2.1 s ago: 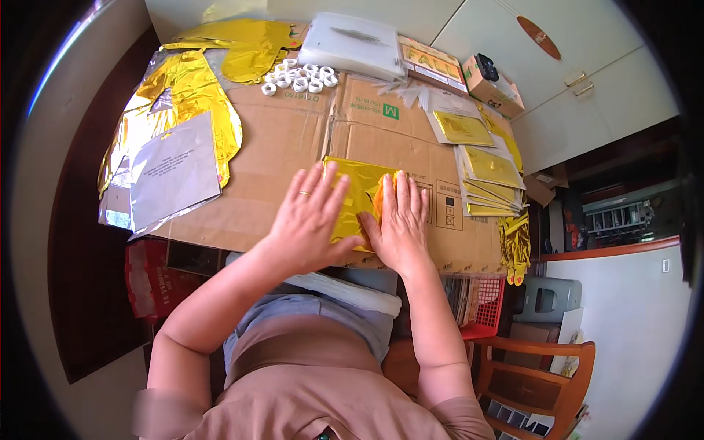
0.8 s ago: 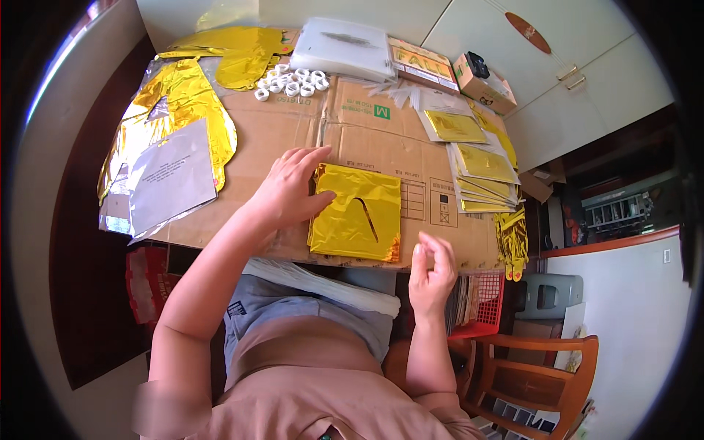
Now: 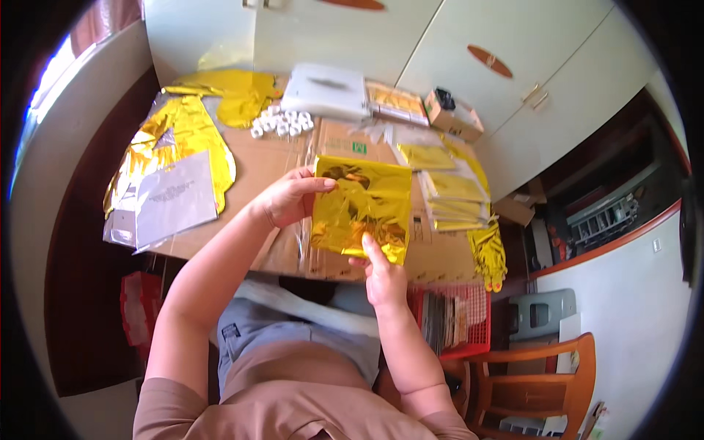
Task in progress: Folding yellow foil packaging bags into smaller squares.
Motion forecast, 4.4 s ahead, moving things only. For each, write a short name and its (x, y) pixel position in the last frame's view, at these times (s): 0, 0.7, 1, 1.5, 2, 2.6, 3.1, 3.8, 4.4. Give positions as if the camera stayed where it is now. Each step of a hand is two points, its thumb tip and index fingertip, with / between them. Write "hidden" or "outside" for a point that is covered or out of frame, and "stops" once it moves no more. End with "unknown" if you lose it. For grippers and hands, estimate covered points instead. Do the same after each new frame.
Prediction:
gold foil balloon: (361, 209) (328, 155) (329, 151) (329, 159) (331, 160) (331, 155) (329, 156) (329, 169) (332, 198)
left hand: (330, 183)/(345, 178) (310, 151)/(318, 143) (307, 143)/(316, 141) (309, 150)/(318, 146) (312, 150)/(320, 149) (309, 145)/(318, 143) (308, 144)/(317, 143) (311, 156)/(317, 158) (308, 183)/(314, 186)
right hand: (366, 238)/(368, 225) (350, 162)/(345, 152) (353, 157)/(350, 150) (371, 145)/(375, 135) (360, 151)/(357, 145) (357, 157)/(351, 147) (358, 156)/(352, 148) (363, 210)/(363, 204) (369, 229)/(367, 231)

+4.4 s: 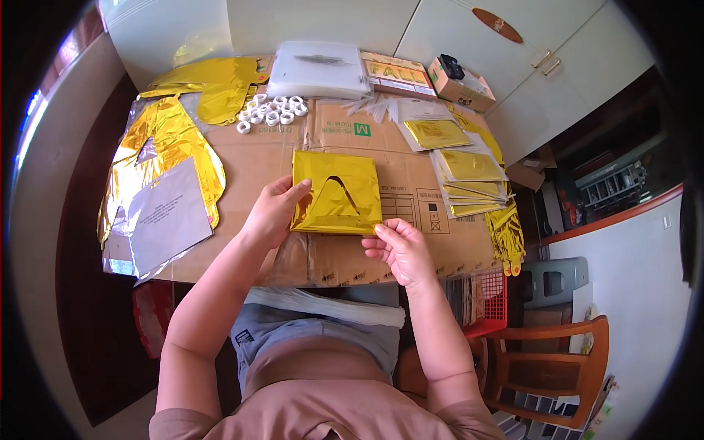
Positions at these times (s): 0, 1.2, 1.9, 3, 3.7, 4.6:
left hand: (307, 181)/(314, 181) (291, 215)/(286, 201) (292, 223)/(290, 213) (290, 218)/(286, 218) (294, 221)/(289, 221) (295, 223)/(292, 223)
right hand: (379, 225)/(377, 226) (378, 220)/(375, 221) (375, 218)/(374, 221) (370, 223)/(370, 220) (372, 209)/(372, 213) (367, 207)/(372, 203)

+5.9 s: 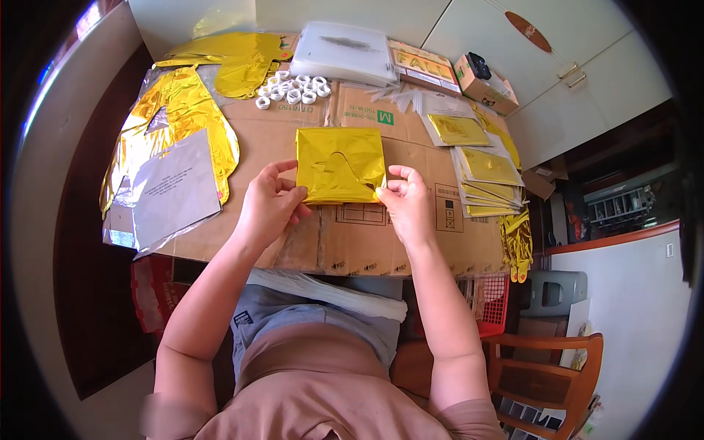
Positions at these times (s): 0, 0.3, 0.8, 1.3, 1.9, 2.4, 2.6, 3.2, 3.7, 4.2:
left hand: (303, 188)/(294, 167) (300, 189)/(291, 167) (294, 199)/(289, 160) (323, 190)/(336, 164) (333, 199)/(336, 160) (334, 199)/(335, 162) (333, 199)/(334, 160) (358, 180)/(363, 141) (349, 183)/(348, 141) (339, 184)/(335, 143)

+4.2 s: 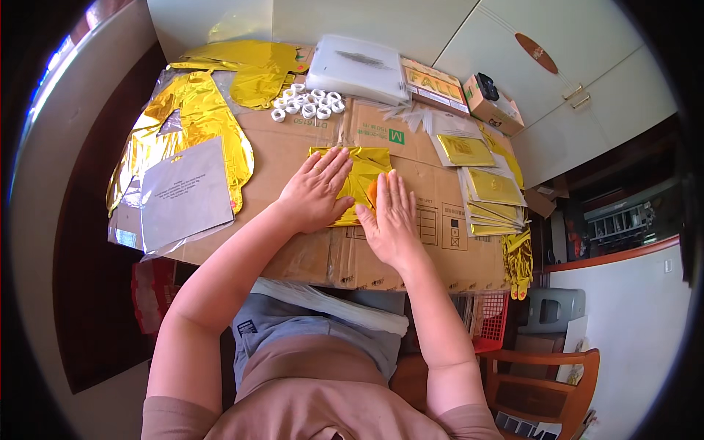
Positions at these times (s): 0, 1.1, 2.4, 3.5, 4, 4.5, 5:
gold foil balloon: (352, 186) (354, 186) (332, 239) (344, 256) (355, 246) (363, 210) (367, 208)
left hand: (349, 200)/(347, 159) (350, 201)/(349, 154) (298, 275)/(311, 286) (313, 254)/(326, 259) (295, 206)/(295, 196) (335, 192)/(338, 182) (339, 213)/(335, 181)
right hand: (359, 205)/(385, 175) (396, 212)/(405, 203) (357, 295)/(361, 265) (377, 283)/(372, 272) (414, 215)/(408, 201) (409, 143)/(407, 142) (392, 148)/(397, 145)

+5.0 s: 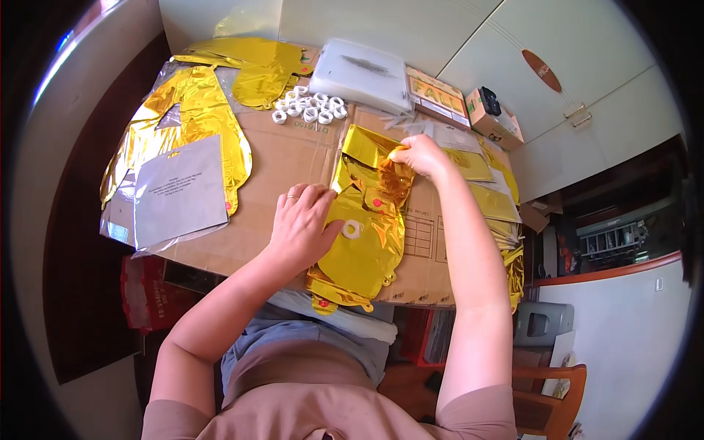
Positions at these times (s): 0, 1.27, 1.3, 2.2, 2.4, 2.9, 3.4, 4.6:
gold foil balloon: (363, 218) (363, 225) (362, 225) (364, 226) (374, 232) (382, 236) stops
left hand: (335, 221)/(332, 189) (335, 191)/(341, 183) (335, 193)/(341, 185) (335, 207)/(341, 189) (344, 216)/(353, 196) (352, 212)/(359, 199) (349, 222)/(362, 195) (347, 226)/(359, 200)
right hand: (391, 158)/(396, 156) (402, 222)/(403, 212) (401, 222)/(402, 211) (402, 226)/(401, 212) (410, 231)/(410, 218) (416, 235)/(416, 223) (424, 228)/(421, 215) (415, 234)/(417, 217)

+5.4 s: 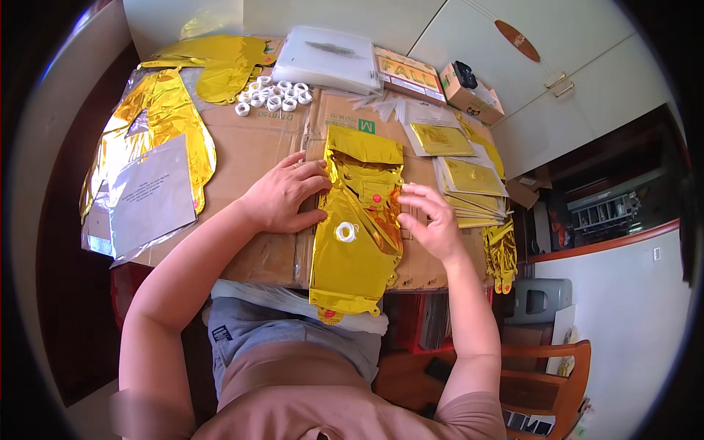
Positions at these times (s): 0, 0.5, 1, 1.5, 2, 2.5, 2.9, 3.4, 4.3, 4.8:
right hand: (400, 217)/(400, 201) (401, 207)/(402, 195) (394, 209)/(396, 194) (397, 142)/(396, 134) (367, 143)/(372, 139) (372, 134)/(373, 119) (349, 170)/(358, 135) (348, 171)/(357, 136) (371, 170)/(379, 140) (383, 156)/(383, 137)

